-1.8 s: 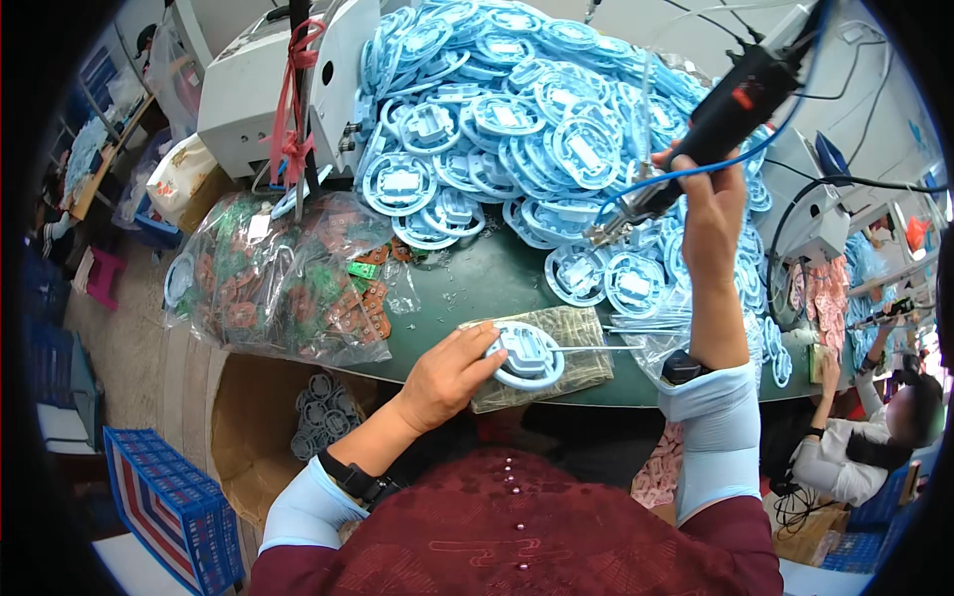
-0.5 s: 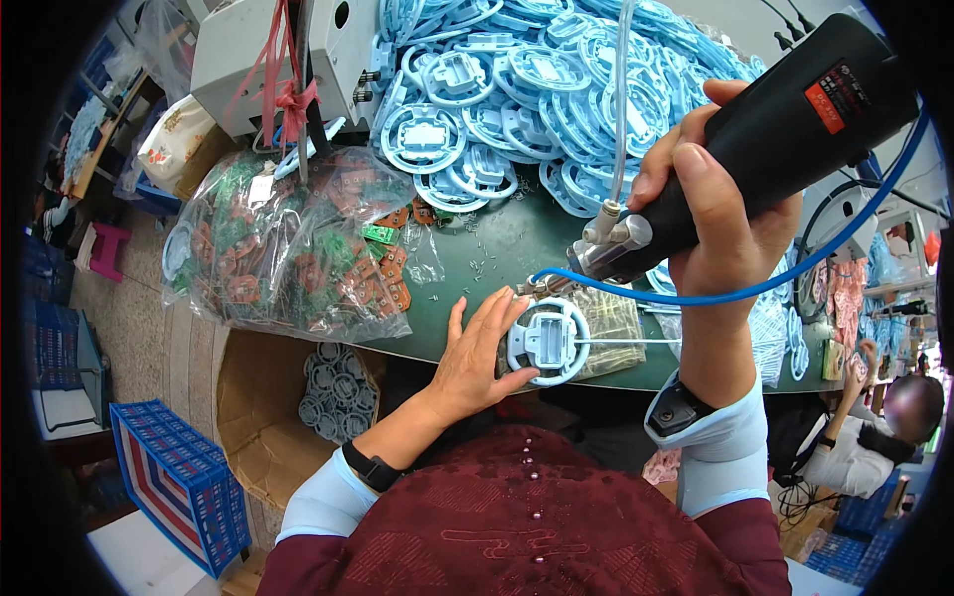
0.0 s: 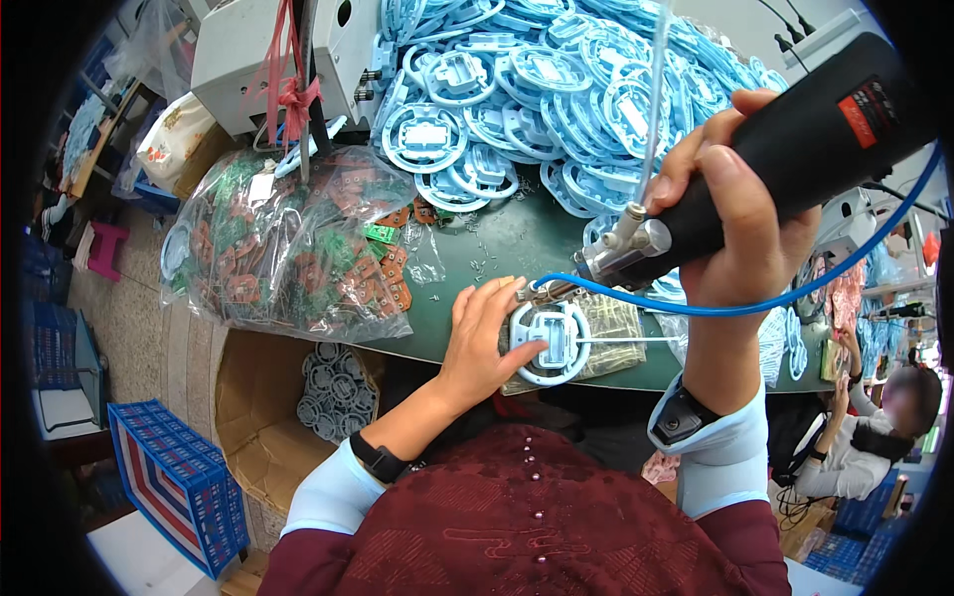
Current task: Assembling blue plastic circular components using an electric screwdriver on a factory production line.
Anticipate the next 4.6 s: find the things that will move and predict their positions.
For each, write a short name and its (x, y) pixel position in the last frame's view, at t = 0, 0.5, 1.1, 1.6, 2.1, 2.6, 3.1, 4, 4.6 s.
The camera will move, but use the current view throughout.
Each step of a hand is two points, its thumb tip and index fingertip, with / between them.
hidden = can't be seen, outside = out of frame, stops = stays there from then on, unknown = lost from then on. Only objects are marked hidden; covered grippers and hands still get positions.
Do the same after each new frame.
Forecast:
black electric screwdriver: (768, 171) (803, 170) (755, 151) (832, 218) (801, 217) (856, 288) (811, 252) (768, 221) (696, 181)
left hand: (540, 351)/(526, 298) (545, 378)/(523, 275) (542, 377)/(518, 279) (538, 376)/(545, 311) (535, 375)/(539, 314) (546, 372)/(545, 296) (548, 373)/(544, 292) (551, 383)/(528, 293) (550, 382)/(526, 296)
right hand: (719, 159)/(732, 82) (773, 143)/(770, 64) (680, 148)/(695, 92) (789, 204)/(796, 125) (736, 207)/(764, 163) (805, 289)/(826, 193) (737, 252)/(768, 200) (685, 224)/(703, 117) (605, 213)/(644, 133)

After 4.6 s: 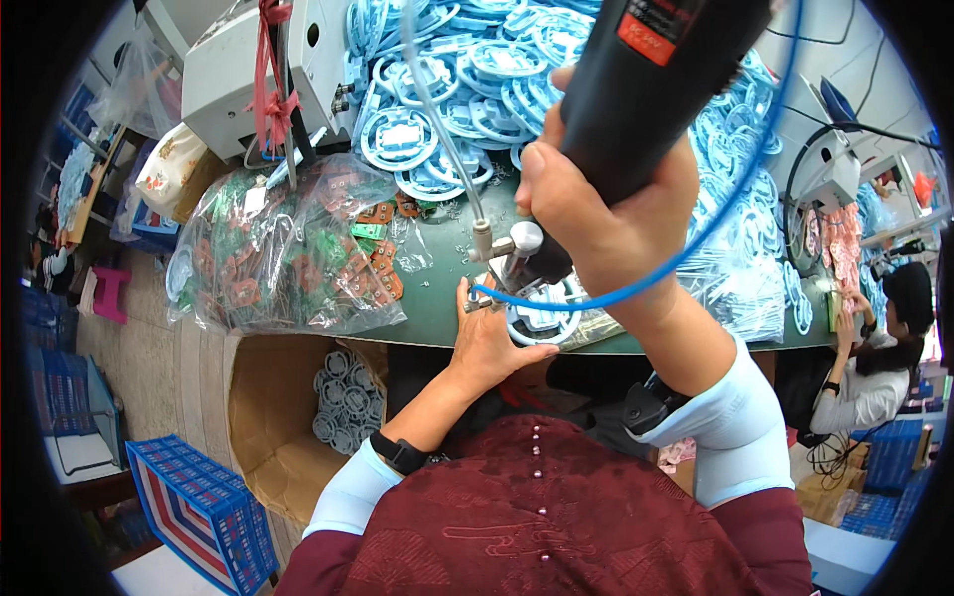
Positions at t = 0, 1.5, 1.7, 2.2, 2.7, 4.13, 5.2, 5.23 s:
black electric screwdriver: (626, 112) (812, 162) (782, 157) (775, 172) (756, 113) (736, 60) stops
blue plastic ring with stick: (543, 310) (531, 308) (532, 300) (531, 299) (539, 301) (457, 337) hidden hidden
blue plastic ring: hidden hidden hidden hidden hidden (599, 218) (542, 160) (543, 158)
left hand: (550, 357)/(515, 275) (541, 354)/(532, 275) (559, 342)/(573, 296) (562, 342)/(579, 310) (549, 341)/(550, 281) (456, 364)/(434, 322) (430, 355)/(431, 337) (425, 338)/(428, 318)
right hand: (547, 155)/(570, 81) (775, 156)/(778, 91) (731, 150)/(744, 95) (713, 164)/(731, 124) (713, 119)/(739, 94) (496, 326)/(511, 316) (545, 186)/(550, 173) (549, 183)/(553, 173)

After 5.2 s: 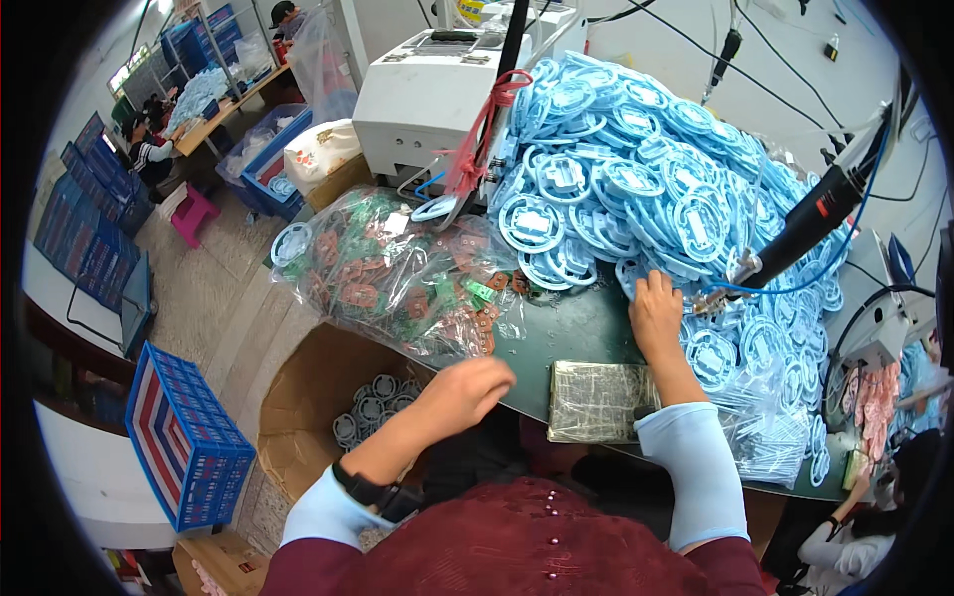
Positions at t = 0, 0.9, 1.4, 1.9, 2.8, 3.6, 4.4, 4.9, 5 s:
blue plastic ring: (639, 279) (631, 382) (629, 383) (630, 384) (615, 390) stops
small brown circuit board: hidden (505, 330) (570, 384) (568, 396) (595, 391) stops
thin blue plastic stick: hidden hidden hidden hidden hidden (696, 408) (648, 408) stops
left hand: (497, 392)/(506, 377) (502, 336)/(504, 332) (557, 388)/(567, 380) (559, 395)/(568, 388) (589, 392)/(600, 387) (579, 410)/(599, 385) (589, 429)/(597, 384) stops
right hand: (636, 299)/(643, 292) (613, 425)/(621, 402) (631, 431)/(637, 404) (628, 427)/(632, 411) (611, 434)/(613, 416) (704, 414)/(704, 413) (655, 416)/(657, 409) (642, 413)/(645, 406) (640, 412)/(642, 406)

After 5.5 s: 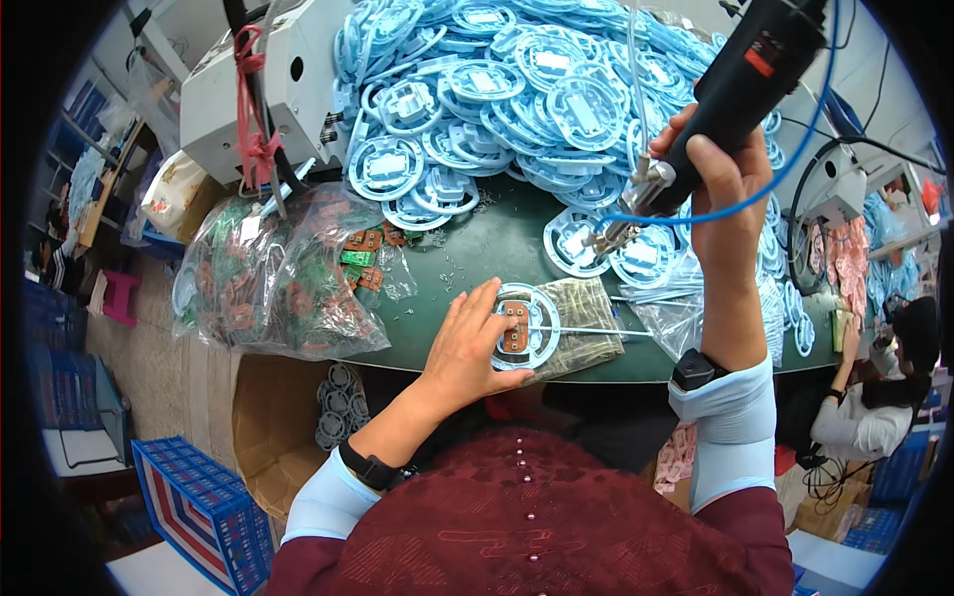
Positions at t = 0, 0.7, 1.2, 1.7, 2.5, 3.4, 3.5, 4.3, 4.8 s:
black electric screwdriver: (730, 104) (694, 157) (750, 130) (678, 154) (717, 150) (640, 117) (657, 121) (675, 226) (672, 239)
left hand: (523, 372)/(515, 318) (529, 366)/(511, 323) (518, 336)/(514, 319) (519, 337)/(509, 323) (517, 336)/(508, 323) (510, 376)/(514, 334) (511, 375)/(515, 333) (512, 371)/(509, 338) (512, 369)/(505, 341)
right hand: (695, 146)/(694, 107) (618, 185)/(637, 109) (694, 142)/(703, 58) (599, 180)/(624, 106) (617, 177)/(642, 87) (580, 144)/(607, 81) (592, 152)/(619, 94) (597, 232)/(632, 133) (572, 255)/(609, 147)

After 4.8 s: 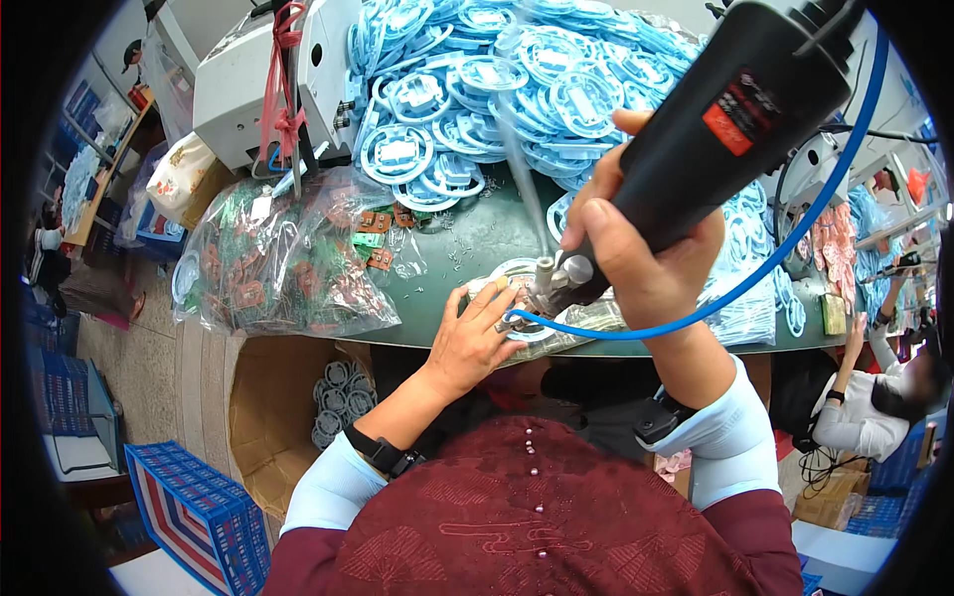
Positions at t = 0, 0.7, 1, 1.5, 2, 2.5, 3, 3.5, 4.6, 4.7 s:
black electric screwdriver: (693, 156) (720, 159) (723, 160) (716, 161) (788, 127) (724, 60) stops
left hand: (521, 346)/(514, 318) (529, 349)/(518, 312) (529, 349)/(518, 312) (530, 350)/(521, 308) (522, 348)/(525, 306) (457, 211)/(451, 183) (452, 85)/(445, 77) (443, 56)/(433, 44) (462, 258)/(458, 216) (464, 284)/(459, 243)
right hand: (600, 201)/(628, 114) (632, 185)/(661, 110) (634, 184)/(662, 111) (632, 188)/(659, 121) (724, 132)/(745, 85) (728, 191)/(750, 170) (650, 302)/(655, 293) (626, 325)/(641, 300) (726, 204)/(746, 199) (729, 202)/(750, 200)

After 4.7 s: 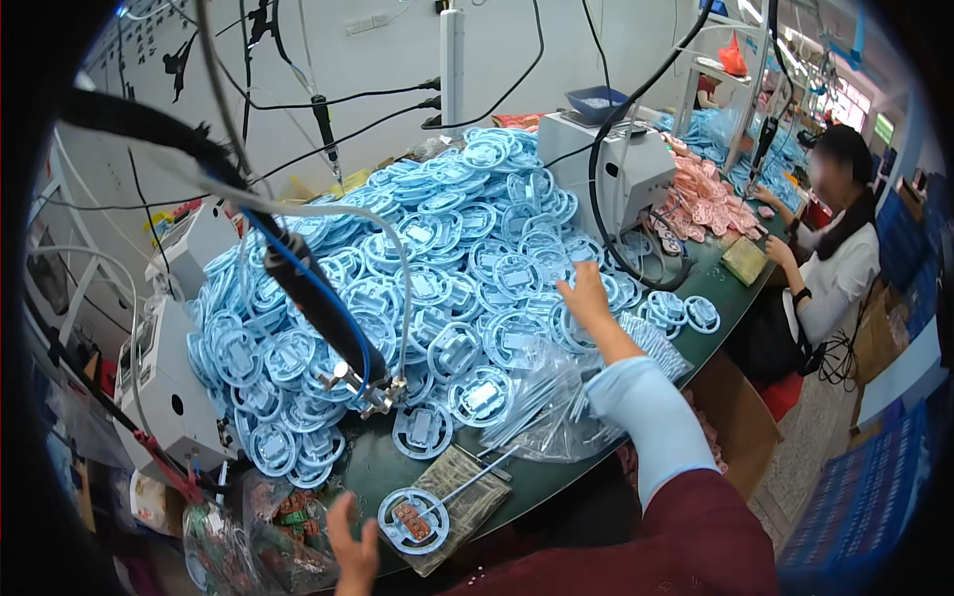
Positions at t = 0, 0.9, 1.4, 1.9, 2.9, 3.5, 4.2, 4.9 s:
blue plastic ring: (595, 289) (394, 235) hidden hidden hidden hidden hidden hidden
blue plastic ring: hidden (597, 283) (584, 288) (463, 257) hidden hidden hidden hidden
blue plastic ring: hidden (576, 326) (576, 326) (576, 326) (375, 294) hidden hidden hidden
blue plastic ring: hidden (571, 255) (571, 255) (571, 255) (571, 255) (543, 236) hidden hidden
left hand: (372, 522)/(349, 497) (392, 536)/(367, 516) (389, 536)/(368, 517) stops
right hand: (557, 285)/(575, 264) (416, 235)/(432, 218) (573, 296)/(605, 280) (461, 242)/(473, 228) (423, 255)/(437, 231) (557, 252)/(565, 243) (508, 262)/(526, 276) (333, 271)/(356, 241)

